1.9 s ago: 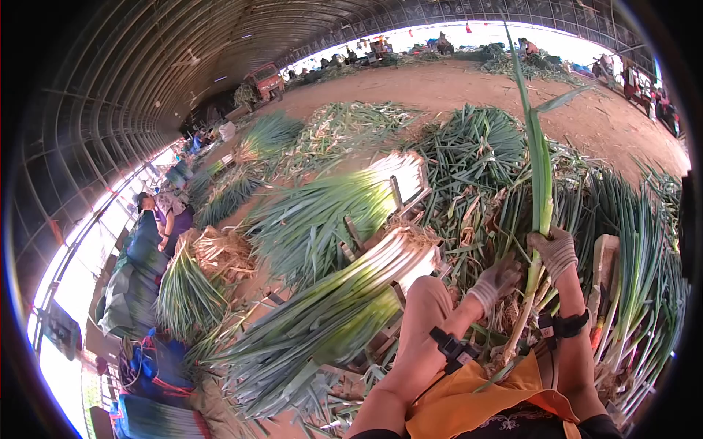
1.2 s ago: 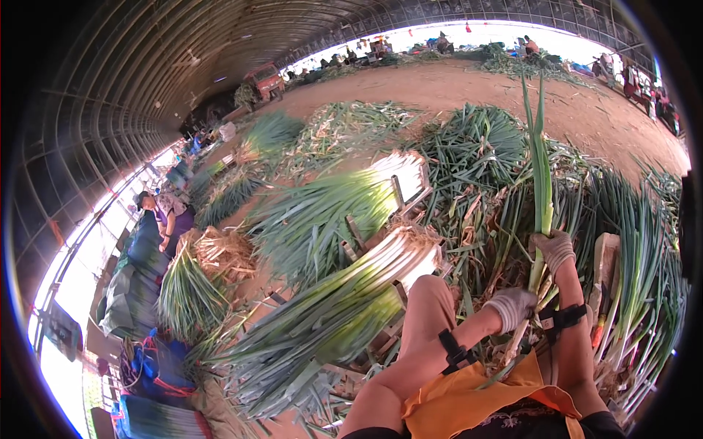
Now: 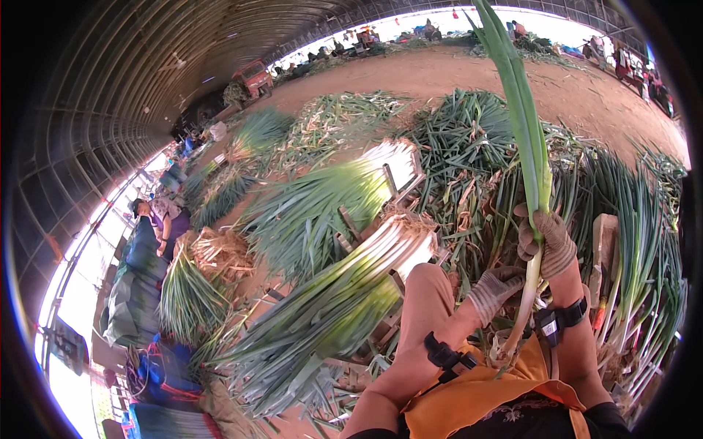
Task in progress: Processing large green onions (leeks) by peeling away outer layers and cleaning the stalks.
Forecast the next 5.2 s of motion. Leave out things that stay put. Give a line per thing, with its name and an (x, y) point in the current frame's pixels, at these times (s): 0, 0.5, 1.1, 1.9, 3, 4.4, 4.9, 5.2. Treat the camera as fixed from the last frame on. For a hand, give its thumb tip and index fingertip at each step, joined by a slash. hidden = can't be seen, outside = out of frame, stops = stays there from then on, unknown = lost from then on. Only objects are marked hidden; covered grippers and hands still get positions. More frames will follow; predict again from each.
large green onion: (538, 203) (537, 205) (526, 214) (491, 186) (496, 194) (491, 208) (495, 206) (499, 194)
left hand: (524, 283)/(529, 279) (523, 289)/(528, 284) (513, 301)/(514, 297) (494, 241)/(488, 234) (492, 243)/(485, 235) (470, 259)/(473, 252) (495, 273)/(487, 267) (499, 256)/(494, 262)
right hand: (541, 212)/(521, 213) (544, 223)/(519, 224) (538, 242)/(512, 244) (484, 212)/(483, 200) (479, 212)/(480, 211) (482, 218)/(480, 219) (482, 222)/(485, 218) (501, 222)/(494, 202)

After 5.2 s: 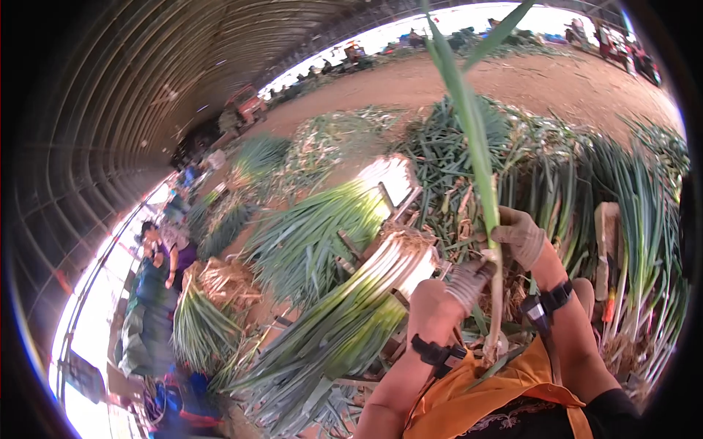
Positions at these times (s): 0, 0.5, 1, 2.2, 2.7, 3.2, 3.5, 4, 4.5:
large green onion: (488, 203) (506, 207) (555, 170) (442, 230) (355, 294) (392, 265) (379, 256) (354, 309) (374, 372)
left hand: (494, 266)/(490, 271) (499, 284)/(495, 288) (496, 334)/(503, 337) (439, 265)/(433, 242) (326, 287)/(334, 279) (423, 300)/(423, 296) (413, 287)/(407, 297) (478, 331)/(473, 332) (518, 371)/(522, 371)
right hand: (491, 233)/(483, 212) (503, 229)/(501, 221) (552, 163)/(550, 171) (454, 260)/(458, 252) (493, 307)/(496, 300) (472, 349)/(459, 338) (459, 327)/(457, 317) (464, 323)/(456, 317) (470, 339)/(460, 337)

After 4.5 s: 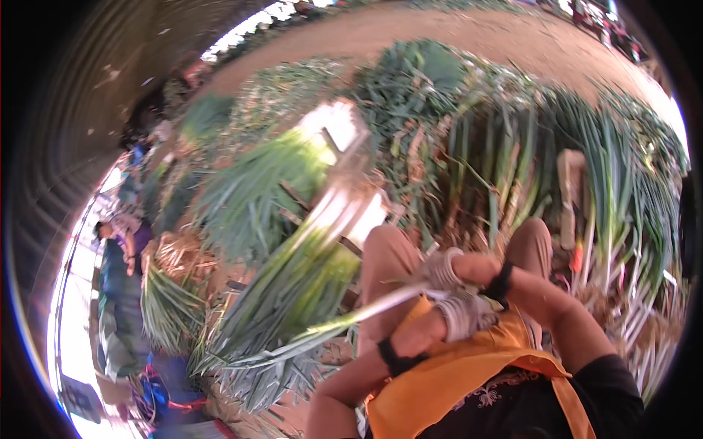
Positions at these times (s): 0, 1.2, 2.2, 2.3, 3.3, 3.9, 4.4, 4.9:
large green onion: (335, 326) (365, 272) (382, 277) (384, 277) (392, 273) (408, 285) (402, 321) (289, 262)
left hand: (491, 323)/(494, 324) (378, 261)/(385, 268) (390, 274)/(398, 272) (390, 273)/(397, 272) (402, 280)/(401, 283) (410, 296)/(412, 301) (410, 323)/(412, 320) (302, 265)/(294, 271)
right hand: (436, 287)/(424, 284) (464, 242)/(457, 232) (407, 247)/(406, 252) (405, 249)/(405, 256) (405, 243)/(410, 255) (426, 195)/(425, 180) (535, 148)/(535, 145) (472, 297)/(475, 294)

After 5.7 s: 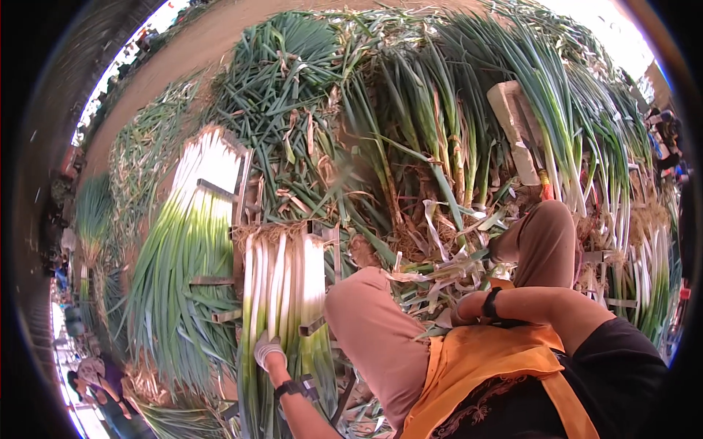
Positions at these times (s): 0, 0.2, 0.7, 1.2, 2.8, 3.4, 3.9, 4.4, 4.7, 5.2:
large green onion with fanned leaves: hidden hidden (380, 170) (425, 140) (317, 206) (432, 283) (403, 332) (387, 266) (354, 263) (434, 254)
left hand: (274, 335)/(264, 330) (282, 285)/(283, 279) (377, 212)/(373, 207) (385, 223)/(382, 222) (417, 331)/(410, 306) (487, 306)/(456, 281) (444, 330)/(423, 298) (424, 267)/(400, 254) (393, 272)/(377, 266) (467, 323)/(464, 299)
right hand: (461, 319)/(459, 317) (424, 277)/(422, 277) (399, 231)/(395, 232) (449, 183)/(450, 190) (469, 329)/(462, 316) (477, 306)/(461, 292) (497, 201)/(487, 203) (463, 319)/(458, 308) (518, 400)/(524, 389) (437, 281)/(418, 259)

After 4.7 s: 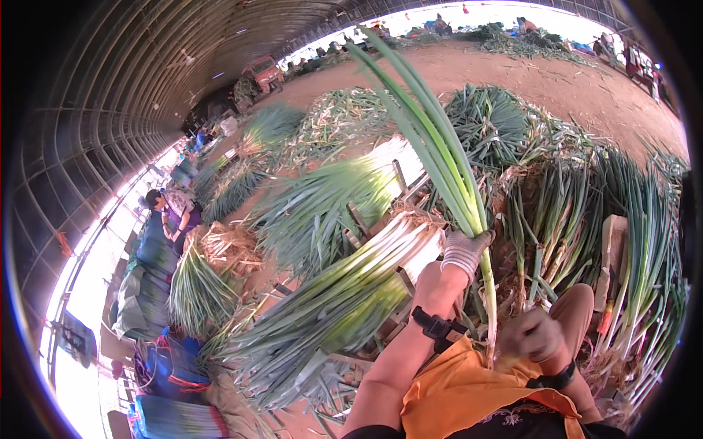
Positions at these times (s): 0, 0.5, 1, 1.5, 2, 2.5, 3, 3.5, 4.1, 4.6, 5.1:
large green onion with fanned leaves: (472, 219) (509, 224) (452, 164) (502, 176) (490, 178) (508, 190) (514, 187) (619, 159) (538, 196) (612, 128) (511, 179)
left hand: (487, 236)/(480, 232) (506, 277)/(511, 270) (452, 211)/(451, 203) (489, 292)/(476, 292) (491, 237)/(489, 235) (501, 246)/(499, 243) (499, 265)/(505, 247) (477, 334)/(485, 313) (521, 306)/(520, 312) (459, 336)/(462, 335) (499, 272)/(506, 262)
right hand: (508, 349)/(515, 347) (504, 237)/(501, 230) (441, 182)/(453, 178) (488, 193)/(489, 189) (475, 194)/(485, 188) (495, 227)/(489, 198) (500, 197)/(500, 202) (609, 111)/(609, 123) (527, 199)/(524, 204) (600, 111)/(598, 117) (508, 179)/(497, 173)

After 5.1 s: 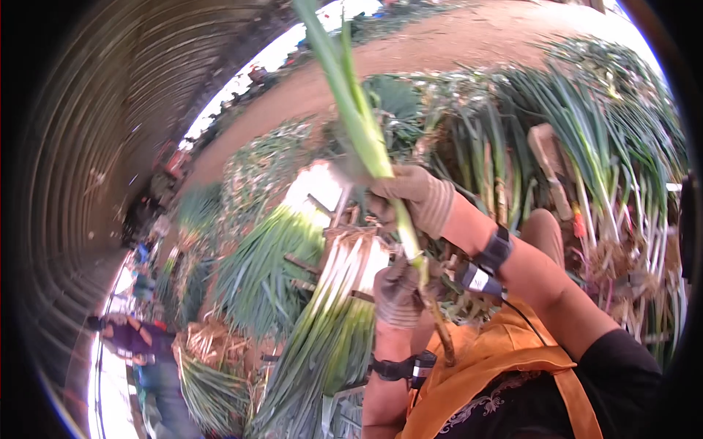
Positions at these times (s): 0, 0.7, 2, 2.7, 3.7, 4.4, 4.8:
large green onion with fanned leaves: (384, 181) (418, 178) (494, 93) (489, 120) (395, 251) (319, 356) (323, 334)
left hand: (421, 269)/(426, 255) (456, 278)/(454, 266) (446, 254)/(436, 230) (445, 346)/(452, 354) (464, 306)/(460, 301) (333, 352)/(326, 344) (330, 338)/(321, 333)
right hand: (377, 186)/(367, 184) (413, 200)/(414, 201) (483, 76)/(486, 84) (476, 106)/(482, 115) (412, 284)/(409, 280) (441, 226)/(434, 219) (506, 285)/(508, 281)

